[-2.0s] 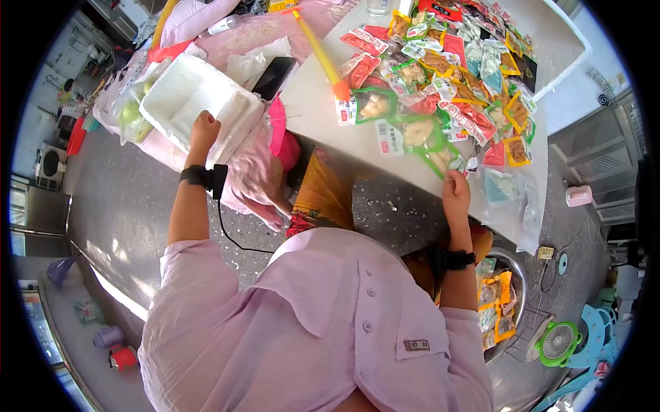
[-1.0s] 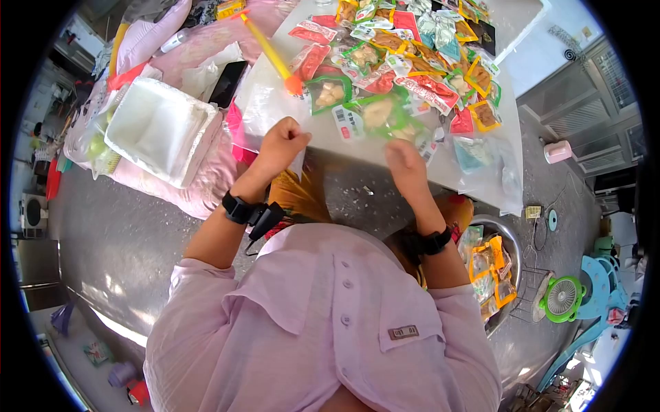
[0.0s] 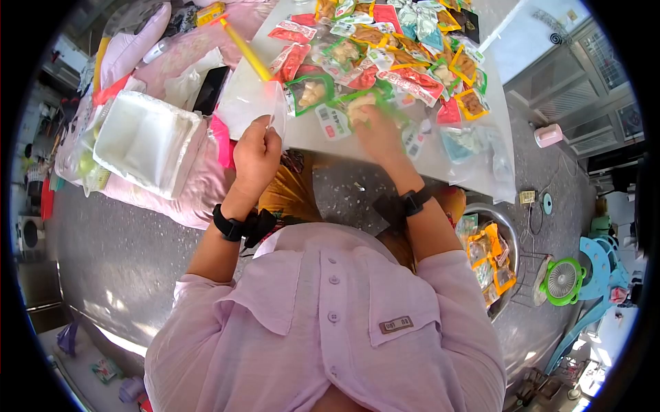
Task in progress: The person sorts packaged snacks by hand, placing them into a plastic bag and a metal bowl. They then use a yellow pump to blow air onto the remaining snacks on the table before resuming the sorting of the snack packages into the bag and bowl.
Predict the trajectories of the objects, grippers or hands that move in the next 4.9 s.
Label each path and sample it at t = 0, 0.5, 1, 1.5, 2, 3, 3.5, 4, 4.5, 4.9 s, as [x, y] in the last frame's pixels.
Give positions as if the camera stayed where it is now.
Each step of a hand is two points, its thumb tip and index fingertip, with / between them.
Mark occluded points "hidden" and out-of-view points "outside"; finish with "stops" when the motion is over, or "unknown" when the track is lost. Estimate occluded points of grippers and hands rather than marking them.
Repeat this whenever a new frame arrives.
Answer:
clear plastic zip bag: [253, 103] [274, 111] [301, 113] [306, 114] [317, 119] [320, 124] stops
green snack packet: [351, 111] [355, 117] [368, 130] [394, 144] [384, 156] [336, 124] stops
green snack packet: [406, 132] [406, 132] [406, 132] [406, 132] [406, 132] [406, 132] [395, 126] [396, 149] [399, 154] [416, 153]
left hand: [272, 130]/[271, 119] [309, 131]/[308, 119] [343, 148]/[340, 143] [345, 143]/[345, 134] [359, 152]/[360, 133] [360, 159]/[371, 138] [355, 159]/[366, 140] [359, 159]/[369, 141] [361, 160]/[369, 140] [356, 154]/[358, 138]
right hand: [355, 123]/[363, 109] [330, 159]/[337, 147] [390, 157]/[400, 148] [423, 149]/[424, 146] [409, 149]/[407, 141] [369, 142]/[364, 142] [383, 139]/[395, 124] [399, 171]/[413, 157] [414, 168]/[410, 160] [427, 167]/[429, 153]

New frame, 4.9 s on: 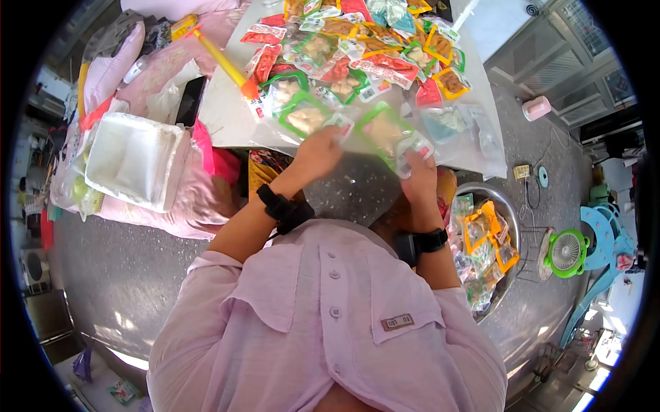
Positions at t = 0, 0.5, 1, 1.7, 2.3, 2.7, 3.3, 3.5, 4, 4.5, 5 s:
clear plastic zip bag: [295, 122] [297, 121] [305, 126] stops
green snack packet: [392, 136] [370, 149] [318, 140] [298, 135] [297, 136] [299, 134] [296, 134] stops
green snack packet: [417, 56] [417, 56] [417, 56] [417, 56] [417, 56] [417, 56] [417, 56] [417, 56] [417, 56] [416, 55] [438, 84]
left hand: [335, 145]/[336, 130] [340, 141]/[341, 126] [346, 156]/[350, 141] [342, 158]/[348, 139] [350, 155]/[359, 134] [353, 158]/[355, 135] [343, 152]/[344, 139] [343, 152]/[344, 140] [344, 149]/[342, 140] [343, 149]/[341, 141] [344, 152]/[341, 146]
right hand: [409, 149]/[409, 136] [387, 153]/[383, 141] [354, 145]/[351, 146] [345, 146]/[337, 150] [350, 137]/[343, 140] [359, 139]/[353, 137] [370, 128]/[369, 123] [381, 120]/[382, 114] [433, 84]/[436, 78] [424, 79]/[426, 77] [466, 94]/[466, 90]

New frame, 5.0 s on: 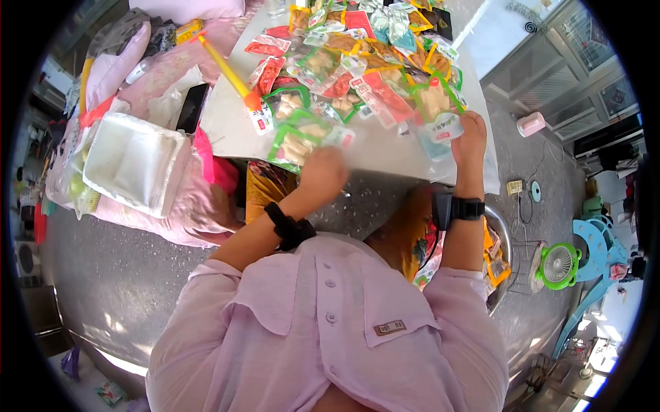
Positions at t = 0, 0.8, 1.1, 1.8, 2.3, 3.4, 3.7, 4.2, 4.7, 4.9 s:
green snack packet: [436, 105] [363, 160] [367, 209] [398, 177] [383, 167] [340, 148] [317, 152] [317, 138] stops
left hand: [343, 168]/[340, 162] [357, 166]/[365, 157] [360, 210]/[360, 202] [344, 173]/[341, 162] [342, 173]/[340, 165] [345, 178]/[345, 172] [345, 186]/[346, 177] [344, 187]/[345, 182] [337, 197]/[347, 176] [328, 191]/[342, 176]
right hand: [462, 113]/[463, 110] [396, 176]/[394, 169] [392, 201]/[385, 192] [418, 177]/[415, 171] [404, 163]/[400, 161] [359, 161]/[355, 154] [349, 167]/[343, 167] [348, 166]/[340, 161] [365, 163]/[361, 158] [368, 165]/[366, 159]

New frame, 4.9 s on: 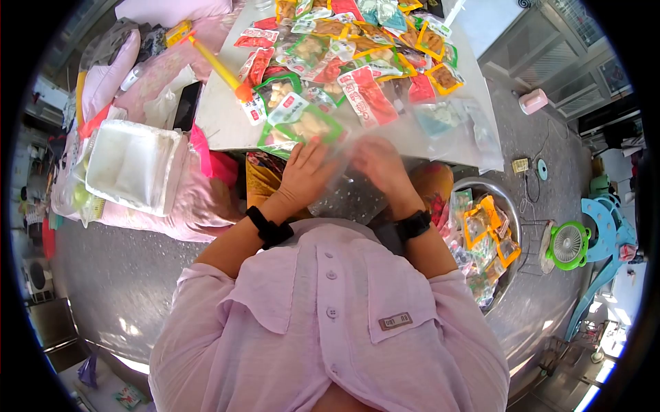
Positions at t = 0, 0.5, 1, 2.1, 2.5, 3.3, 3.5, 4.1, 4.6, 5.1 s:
clear plastic zip bag: [305, 131] [349, 173] [506, 214] [458, 256] [457, 212] stops
green snack packet: [304, 121] [353, 174] [455, 199] hidden hidden hidden hidden hidden hidden hidden
clear plastic zip bag: hidden hidden hidden hidden hidden hidden hidden [159, 173] [205, 139] [271, 152]
left hand: [324, 175]/[337, 159] [314, 164]/[331, 148] [352, 176]/[361, 166] [308, 190]/[309, 187] [305, 182]/[307, 179] [158, 167]/[152, 166] [155, 166]/[150, 166] [158, 164]/[152, 174] [240, 136]/[237, 141] [323, 148]/[317, 150]
right hand: [362, 146]/[361, 140] [377, 173]/[384, 143] [476, 210]/[475, 208] [462, 247]/[461, 247] [471, 209]/[471, 206] [417, 182]/[420, 174] [417, 181]/[419, 173] [417, 182]/[418, 175] [388, 166]/[388, 158] [324, 134]/[322, 140]

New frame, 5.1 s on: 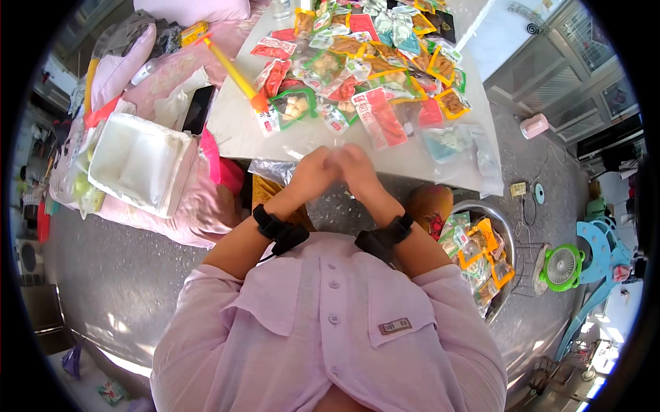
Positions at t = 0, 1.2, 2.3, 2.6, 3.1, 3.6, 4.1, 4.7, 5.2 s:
clear plastic zip bag: [284, 165] [297, 128] [311, 134] [310, 126] [317, 130] [316, 133] [318, 127] [310, 130] [313, 133]
red snack packet: [379, 117] [377, 113] [361, 161] [353, 157] [339, 139] [334, 141] [331, 132] stops
red snack packet: [343, 91] [343, 91] [343, 91] [343, 91] [343, 91] [343, 91] [343, 91] [346, 86] [368, 90]
left hand: [335, 166]/[329, 167] [335, 158]/[334, 150] [351, 156]/[354, 145] [346, 155]/[348, 147] [359, 167]/[364, 157] [352, 173]/[361, 159] [352, 170]/[359, 159] [351, 171]/[354, 156] [348, 166]/[357, 145]
right hand: [337, 152]/[335, 157] [383, 130]/[386, 127] [373, 147]/[368, 144] [377, 152]/[380, 151] [370, 157]/[369, 157] [364, 156]/[363, 153] [371, 147]/[368, 146] [337, 98]/[336, 92] [396, 90]/[392, 89]

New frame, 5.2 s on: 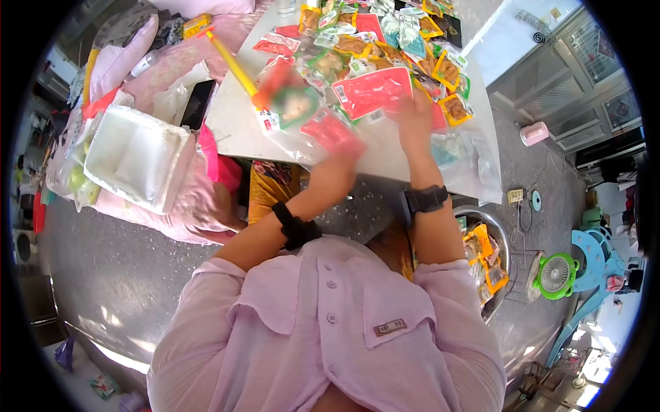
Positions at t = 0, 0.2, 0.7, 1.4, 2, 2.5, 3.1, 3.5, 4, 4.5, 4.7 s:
clear plastic zip bag: [315, 134] [317, 135] [324, 139] [322, 143] [326, 144] [325, 139] [324, 140] [324, 141] [325, 142] stops
red snack packet: [332, 135] [331, 134] [337, 136] [333, 133] [344, 133] [343, 130] [342, 132] [342, 133] [343, 132] [346, 136] [348, 136]
red snack packet: [373, 93] [402, 130] [391, 171] [355, 167] [326, 151] [319, 147] [318, 147] [318, 147] [324, 148] stops
red snack packet: [437, 116] [437, 116] [437, 116] [437, 116] [437, 116] [433, 117] [449, 100] [443, 107] [401, 157] [387, 190] [390, 196]
left hand: [349, 170]/[359, 149] [355, 168]/[361, 148] [361, 161]/[358, 156] [363, 178]/[364, 169] [358, 178]/[366, 162] [355, 176]/[362, 159] unknown
right hand: [403, 95]/[399, 94] [424, 146]/[423, 141] [412, 181]/[410, 172] [379, 180]/[375, 183] [357, 183]/[354, 187] [430, 110]/[440, 107] [445, 95]/[451, 99] [454, 102]/[441, 92] [414, 154]/[401, 134] [410, 180]/[400, 177] [414, 181]/[404, 176]

